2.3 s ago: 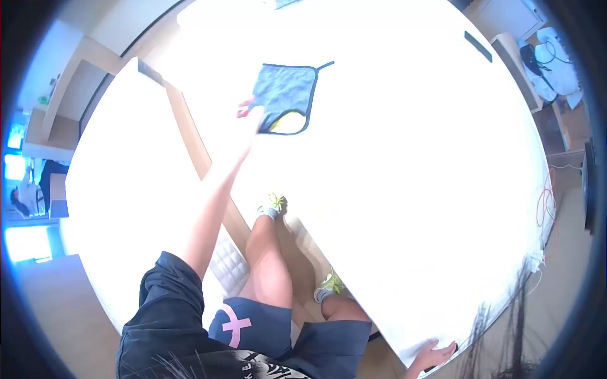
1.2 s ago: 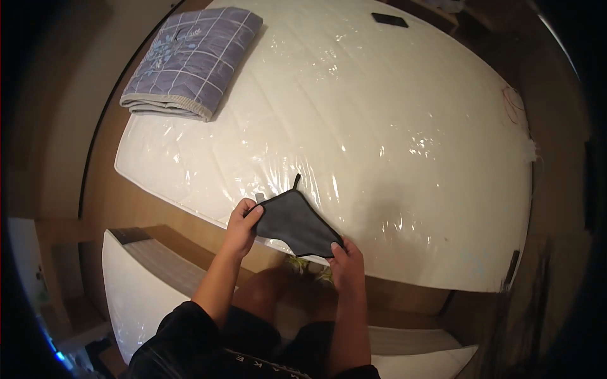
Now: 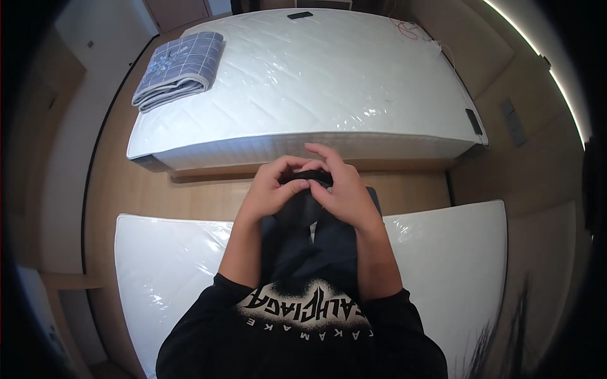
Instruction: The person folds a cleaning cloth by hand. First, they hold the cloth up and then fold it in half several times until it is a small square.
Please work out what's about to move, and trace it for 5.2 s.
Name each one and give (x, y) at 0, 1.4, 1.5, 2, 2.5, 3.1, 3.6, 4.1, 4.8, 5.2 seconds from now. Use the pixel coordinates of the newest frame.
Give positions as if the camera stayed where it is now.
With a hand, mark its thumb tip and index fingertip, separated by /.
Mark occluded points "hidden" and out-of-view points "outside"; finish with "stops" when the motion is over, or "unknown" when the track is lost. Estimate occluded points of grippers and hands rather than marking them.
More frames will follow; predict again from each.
gray and yellow cleaning cloth: (305, 189) (319, 166) (320, 163) (328, 161) (344, 160) (331, 173) (346, 164) (350, 156) (349, 162) (344, 162)
left hand: (309, 184)/(310, 161) (297, 151)/(295, 151) (299, 150)/(294, 151) (293, 147)/(292, 156) (318, 157)/(313, 161) (336, 168)/(322, 166) (340, 177)/(330, 171) (330, 156)/(335, 152) (327, 156)/(328, 158) (327, 168)/(328, 169)
right hand: (311, 183)/(310, 147) (349, 166)/(347, 143) (352, 164)/(349, 142) (360, 151)/(357, 133) (379, 143)/(374, 127) (337, 171)/(335, 163) (356, 150)/(352, 145) (369, 139)/(364, 137) (366, 148)/(360, 145) (360, 147)/(357, 144)

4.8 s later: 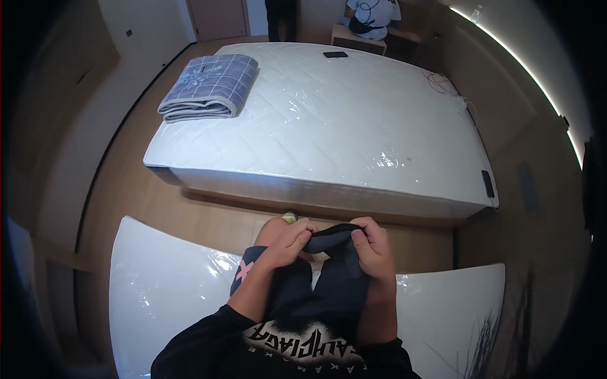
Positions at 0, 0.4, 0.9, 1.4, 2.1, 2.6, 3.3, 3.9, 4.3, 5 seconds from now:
gray and yellow cleaning cloth: (334, 243) (329, 242) (329, 235) (334, 213) (326, 226) (323, 218) (312, 244) (314, 227) (322, 226) (300, 232)
left hand: (312, 231)/(314, 232) (311, 243)/(313, 243) (303, 233)/(305, 229) (300, 222)/(296, 218) (290, 210)/(288, 216) (285, 200)/(285, 197) (288, 223)/(286, 221) (290, 210)/(287, 208) (318, 219)/(313, 217) (283, 216)/(280, 214)
right hand: (353, 232)/(349, 227) (347, 231)/(345, 226) (353, 222)/(351, 215) (369, 207)/(368, 204) (384, 206)/(374, 211) (374, 201)/(374, 202) (349, 228)/(350, 230) (346, 221)/(350, 225) (328, 223)/(333, 228) (338, 245)/(325, 234)

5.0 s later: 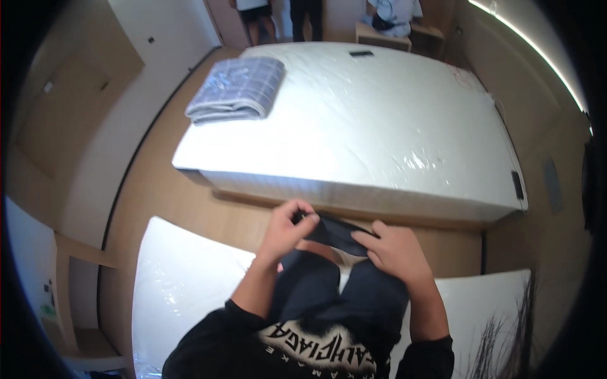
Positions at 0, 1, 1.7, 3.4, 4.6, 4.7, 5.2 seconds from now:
gray and yellow cleaning cloth: (334, 234) (354, 227) (349, 222) (355, 243) (345, 234) (344, 235) (358, 237)
left hand: (316, 217)/(312, 214) (351, 238)/(350, 227) (342, 232)/(339, 225) (343, 245)/(338, 223) (309, 220)/(318, 216) (315, 223)/(315, 217) (335, 234)/(336, 224)
right hand: (373, 249)/(360, 236) (359, 231)/(364, 210) (352, 228)/(359, 205) (372, 238)/(370, 230) (377, 238)/(375, 223) (379, 237)/(382, 217) (383, 234)/(377, 219)

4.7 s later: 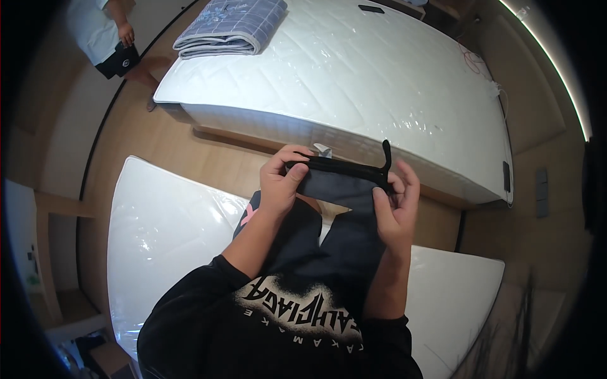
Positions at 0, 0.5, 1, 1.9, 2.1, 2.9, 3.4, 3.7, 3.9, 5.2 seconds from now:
gray and yellow cleaning cloth: (340, 183) (354, 187) (358, 186) (354, 214) (360, 210) (360, 208) (361, 208) (361, 207) (360, 209) (342, 190)
left hand: (307, 166)/(307, 160) (328, 181)/(331, 169) (334, 182)/(339, 174) (332, 206)/(334, 201) (345, 205)/(341, 195) (347, 199)/(353, 180) (344, 202)/(355, 188) (346, 201)/(361, 178) (347, 208)/(354, 193) (330, 188)/(327, 158)
right hand: (378, 190)/(383, 168) (382, 187)/(378, 170) (384, 190)/(381, 168) (378, 213)/(367, 199) (382, 208)/(372, 194) (386, 214)/(373, 196) (386, 214)/(375, 196) (386, 212)/(375, 195) (385, 215)/(373, 197) (358, 205)/(367, 198)

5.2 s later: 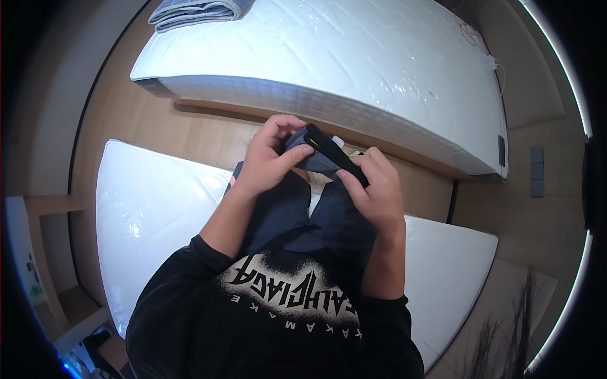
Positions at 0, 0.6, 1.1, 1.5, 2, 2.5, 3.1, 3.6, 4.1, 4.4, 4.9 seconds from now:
gray and yellow cleaning cloth: (322, 156) (335, 167) (328, 158) (328, 153) (331, 147) (328, 143) (315, 149) (316, 149) (311, 169) (329, 158) (326, 141)
left hand: (308, 155)/(304, 121) (327, 162)/(325, 140) (339, 162)/(328, 132) (311, 156)/(304, 124) (315, 161)/(304, 140) (316, 150)/(293, 141) (289, 139)/(299, 132) (295, 125)/(301, 117) (311, 160)/(309, 133) (308, 166)/(304, 151) (289, 118)/(298, 118)
right hand: (341, 174)/(352, 166) (340, 185)/(353, 172) (341, 167)/(350, 149) (349, 151)/(358, 139) (348, 146)/(356, 133) (352, 129)/(356, 121) (343, 140)/(344, 134) (341, 140)/(344, 130) (320, 163)/(328, 151) (365, 136)/(368, 134) (378, 121)/(375, 124)

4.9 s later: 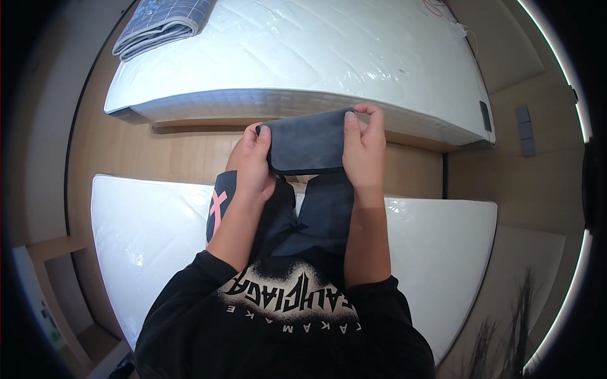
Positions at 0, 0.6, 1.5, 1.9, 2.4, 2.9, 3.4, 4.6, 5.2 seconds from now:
gray and yellow cleaning cloth: (305, 143) (295, 139) (277, 126) (290, 120) (280, 152) (289, 153) (295, 160) (298, 151) (299, 151)
left hand: (266, 127)/(275, 125) (283, 141)/(256, 116) (274, 139)/(266, 119) (285, 152)/(287, 126) (269, 147)/(268, 125) (289, 146)/(278, 132) (297, 168)/(288, 143) (260, 140)/(256, 116) (289, 147)/(277, 122)
right hand: (353, 114)/(352, 117) (320, 132)/(322, 120) (289, 148)/(288, 108) (290, 145)/(308, 103) (292, 160)/(302, 113) (298, 138)/(303, 130) (294, 150)/(308, 134) (337, 127)/(320, 125) (324, 128)/(316, 126)

